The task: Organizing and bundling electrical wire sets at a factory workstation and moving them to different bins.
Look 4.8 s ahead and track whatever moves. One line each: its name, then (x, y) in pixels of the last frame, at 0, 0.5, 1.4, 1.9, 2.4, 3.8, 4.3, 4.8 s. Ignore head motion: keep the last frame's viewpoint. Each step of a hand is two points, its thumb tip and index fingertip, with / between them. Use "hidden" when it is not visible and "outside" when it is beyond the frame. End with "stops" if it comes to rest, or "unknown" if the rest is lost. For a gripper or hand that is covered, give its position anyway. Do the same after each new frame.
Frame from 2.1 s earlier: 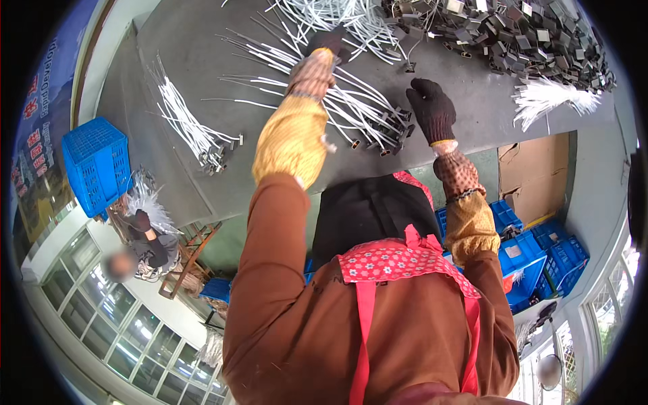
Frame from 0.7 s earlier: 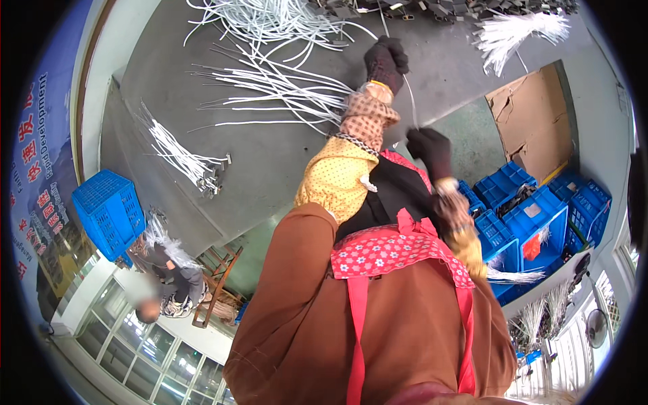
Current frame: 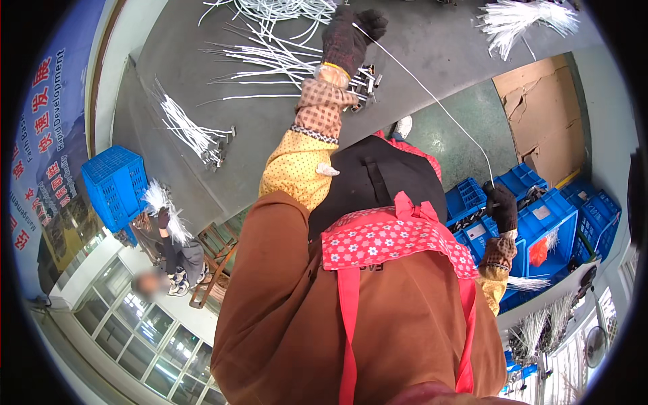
thin wire with metal end piece: (437, 101) (321, 53) hidden hidden hidden hidden hidden hidden
white sleeve tube: (329, 12) (324, 54) hidden hidden hidden hidden hidden hidden
thin wire with metal end piece: hidden hidden hidden outside (381, 9) (418, 106) (284, 64) hidden
white sleeve tube: hidden hidden outside (108, 46) (303, 22) (349, 39) (284, 64) hidden
white sleeve tube: hidden hidden hidden (123, 79) (293, 31) (357, 26) (278, 28) (265, 68)
left hand: (344, 5)/(367, 12) (394, 83)/(398, 83) outside/(305, 6) (200, 97)/(203, 76) (357, 36)/(364, 49) (394, 74)/(388, 64) (315, 92)/(319, 80) (340, 37)/(350, 36)
right hand: (489, 198)/(487, 195) (408, 109)/(397, 106) (377, 39)/(388, 26) (355, 7)/(368, 9) (384, 32)/(387, 35) (447, 150)/(438, 156) (326, 77)/(334, 69) (388, 30)/(393, 31)

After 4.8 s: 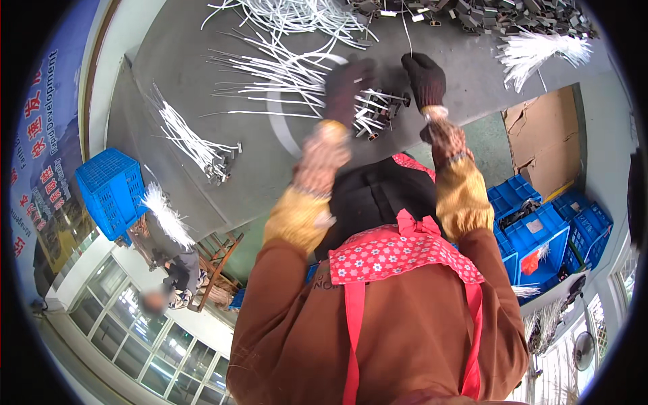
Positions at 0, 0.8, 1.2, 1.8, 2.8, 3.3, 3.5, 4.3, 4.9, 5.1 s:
bundle of white sleeved wires: (299, 79) (299, 79) (299, 79) (299, 79) (299, 79) (299, 79) (299, 79) (299, 79) (304, 86) (282, 95)
thin wire with metal end piece: (407, 32) (443, 128) (396, 108) (318, 79) hidden hidden hidden hidden hidden hidden
white sleeve tube: (275, 91) (354, 33) (380, 86) (318, 79) hidden hidden hidden hidden hidden hidden
thin wire with metal end piece: hidden hidden hidden hidden (434, 103) (452, 120) (455, 118) (344, 105) hidden hidden
white sleeve tube: hidden hidden hidden hidden (379, 29) (359, 30) (364, 32) (327, 96) hidden hidden
left hand: (357, 62)/(367, 61) (379, 27)/(388, 32) (431, 144)/(431, 135) (324, 47)/(314, 43) (417, 49)/(433, 55) (380, 22)/(396, 28) (380, 27)/(399, 34) (313, 67)/(329, 66) (341, 125)/(337, 123) (326, 134)/(325, 137)
right hand: (406, 55)/(409, 54) (485, 222)/(488, 222) (445, 171)/(440, 173) (366, 119)/(369, 101) (437, 157)/(433, 154) (490, 226)/(491, 219) (494, 225)/(492, 219) (428, 159)/(413, 145) (358, 93)/(365, 79) (331, 115)/(334, 99)

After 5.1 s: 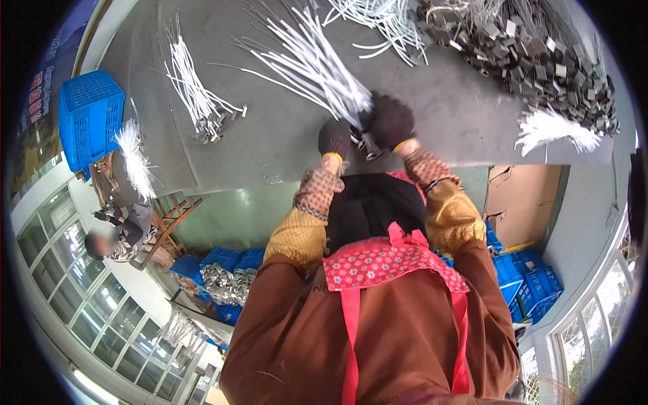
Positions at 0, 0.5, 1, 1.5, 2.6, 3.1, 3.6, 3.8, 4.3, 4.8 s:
bundle of white sleeved wires: (322, 71) (245, 78) (247, 95) stops
thin wire with metal end piece: hidden hidden hidden hidden (475, 79) (444, 167) (454, 161) (421, 147) (423, 148) (404, 146)
white sleeve tube: hidden hidden hidden (393, 62) (383, 64) (373, 45) (338, 44) (324, 56) (305, 32) (355, 45)
white sleeve tube: hidden hidden hidden (392, 69) (380, 68) (367, 44) (335, 44) (323, 54) (304, 34) (318, 49)
left hand: (344, 126)/(340, 128) (260, 106)/(253, 103) (350, 21)/(341, 20) (401, 119)/(403, 121) (440, 97)/(444, 103) (418, 49)/(433, 59) (390, 44)/(406, 51) (367, 50)/(378, 53) (340, 21)/(367, 26) (371, 58)/(379, 61)
right hand: (366, 112)/(375, 99) (280, 117)/(284, 106) (385, 123)/(390, 115) (402, 82)/(395, 96) (454, 118)/(449, 119) (457, 265)/(461, 262) (472, 250)/(476, 252) (454, 242)/(456, 240) (473, 245)/(474, 237) (446, 212)/(444, 208)

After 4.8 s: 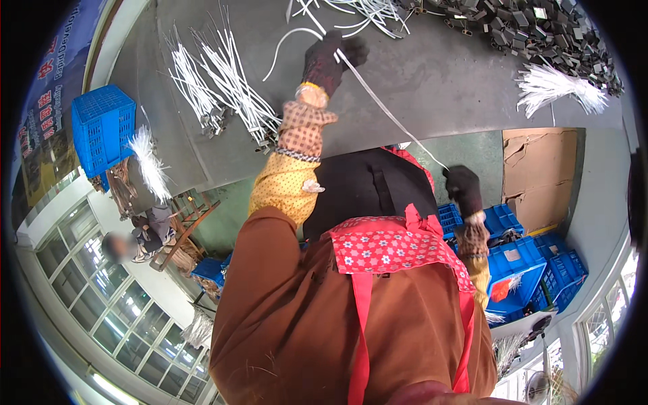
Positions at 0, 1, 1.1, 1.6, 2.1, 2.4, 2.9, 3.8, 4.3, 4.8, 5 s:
thin wire with metal end piece: (385, 109) (330, 31) (330, 31) (330, 31) (330, 31) (330, 31) (330, 31) (300, 66) (323, 48) stops
white sleeve tube: (316, 22) (328, 30) (328, 30) (328, 30) (328, 30) (328, 30) (328, 30) (300, 66) (323, 48) stops
thin wire with metal end piece: hidden (423, 29) (439, 39) (451, 131) (425, 139) (421, 113) (414, 115) (336, 40) (326, 36) (347, 42) (346, 43)
white sleeve tube: (289, 35) (354, 20) (382, 22) (360, 18) (306, 37) (308, 32) (303, 18) (336, 40) (326, 36) (347, 42) (346, 43)
left hand: (338, 33)/(349, 36) (413, 56)/(413, 57) (441, 61)/(444, 62) (386, 7)/(404, 15) (357, 25)/(367, 31) (346, 32)/(357, 33) (339, 19)/(349, 19) (348, 80)/(354, 88) (374, 74)/(380, 85) outside outside
right hand: (450, 182)/(447, 178) (417, 81)/(414, 81) (427, 127)/(425, 125) (473, 232)/(475, 234) (462, 221)/(461, 225) (458, 199)/(456, 195) (468, 210)/(474, 217) (386, 91)/(397, 85) (381, 107)/(390, 95) (397, 108)/(402, 99) (406, 98)/(417, 87)

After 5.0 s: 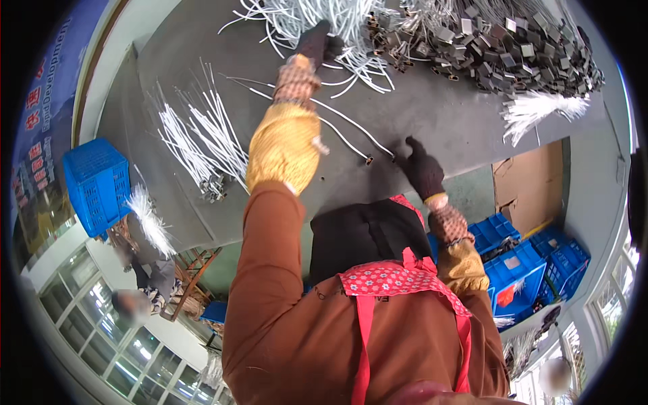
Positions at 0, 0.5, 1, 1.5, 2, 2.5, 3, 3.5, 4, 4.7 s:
thin wire with metal end piece: hidden (410, 75) (432, 93) (430, 175) (443, 169) (431, 161) (315, 122) (308, 131) (336, 116) (336, 116)
white sleeve tube: hidden (149, 115) (324, 107) (401, 72) (395, 78) (433, 139) (315, 122) (308, 131) (336, 116) (336, 116)
thin wire with metal end piece: hidden hidden hidden hidden hidden hidden hidden hidden (396, 95) (433, 164)
white sleeve tube: hidden hidden hidden hidden hidden hidden hidden hidden (145, 124) (337, 92)
left hand: (327, 23)/(334, 32) (215, 139)/(223, 133) (366, 130)/(372, 144) (426, 101)/(431, 103) (405, 64)/(421, 76) (442, 188)/(447, 185) (353, 132)/(359, 144) (297, 4)/outside (248, 154)/(268, 148) (405, 97)/(412, 94)
right hand: (399, 154)/(409, 139) (389, 100)/(404, 95) (429, 117)/(423, 119) (430, 218)/(431, 218) (464, 271)/(466, 269) (448, 236)/(448, 239) (369, 157)/(371, 148) (370, 176)/(374, 158) (385, 128)/(387, 130) (461, 270)/(461, 261)

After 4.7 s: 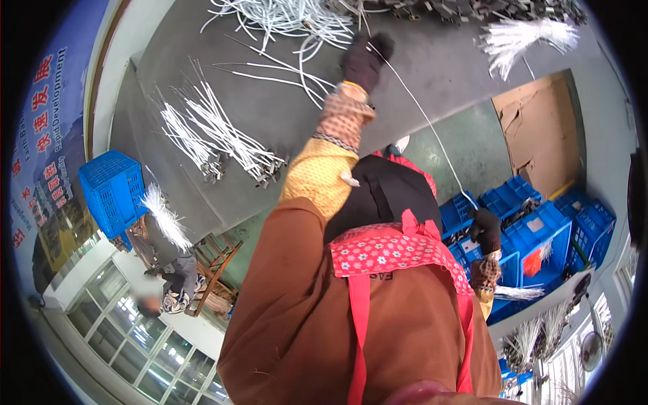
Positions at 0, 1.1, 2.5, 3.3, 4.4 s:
thin wire with metal end piece: (423, 113) (327, 77) (317, 72) stops
white sleeve tube: (304, 51) (298, 55) (317, 72) stops
thin wire with metal end piece: hidden (376, 38) (376, 38) (380, 29) (434, 109)
white sleeve tube: hidden hidden outside (214, 61) (330, 18)
left hand: (368, 43)/(376, 40) (334, 67)/(352, 64) outside (282, 90)/(282, 94) (349, 9)/(366, 17)
right hand: (473, 227)/(471, 217) (391, 131)/(373, 120) (387, 74)/(390, 68) (385, 58)/(380, 62) (485, 206)/(483, 205)

